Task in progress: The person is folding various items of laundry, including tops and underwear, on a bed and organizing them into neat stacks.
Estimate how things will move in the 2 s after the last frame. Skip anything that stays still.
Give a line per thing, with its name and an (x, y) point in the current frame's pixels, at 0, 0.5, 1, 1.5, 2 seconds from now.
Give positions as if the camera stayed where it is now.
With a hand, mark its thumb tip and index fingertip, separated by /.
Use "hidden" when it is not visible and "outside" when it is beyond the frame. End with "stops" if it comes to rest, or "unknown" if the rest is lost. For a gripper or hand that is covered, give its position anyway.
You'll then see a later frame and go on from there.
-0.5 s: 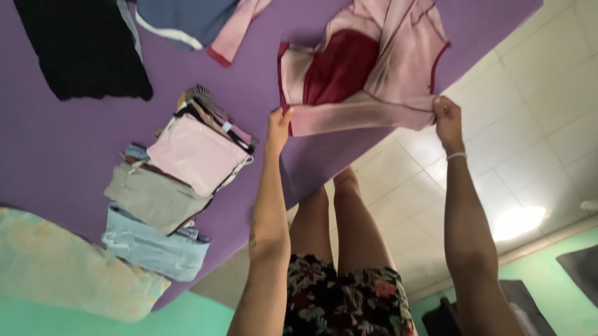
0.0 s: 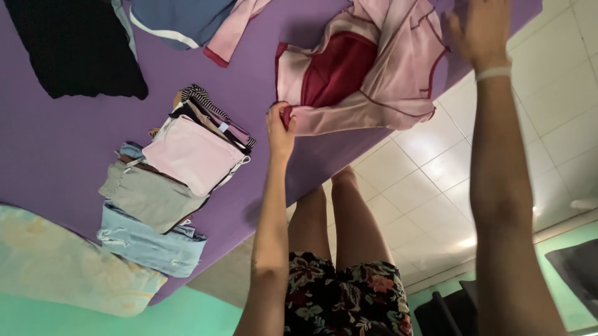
pink and maroon long-sleeve top: (363, 70) (363, 69) (370, 74) (359, 78) (356, 81)
left hand: (291, 119)/(287, 105) (345, 134)/(352, 132) (338, 142)/(342, 121) (310, 129)/(319, 133) (317, 111)/(321, 101)
right hand: (447, 11)/(460, 5) (476, 11)/outside (358, 173)/(358, 146) (356, 186)/(360, 176) (398, 106)/(405, 91)

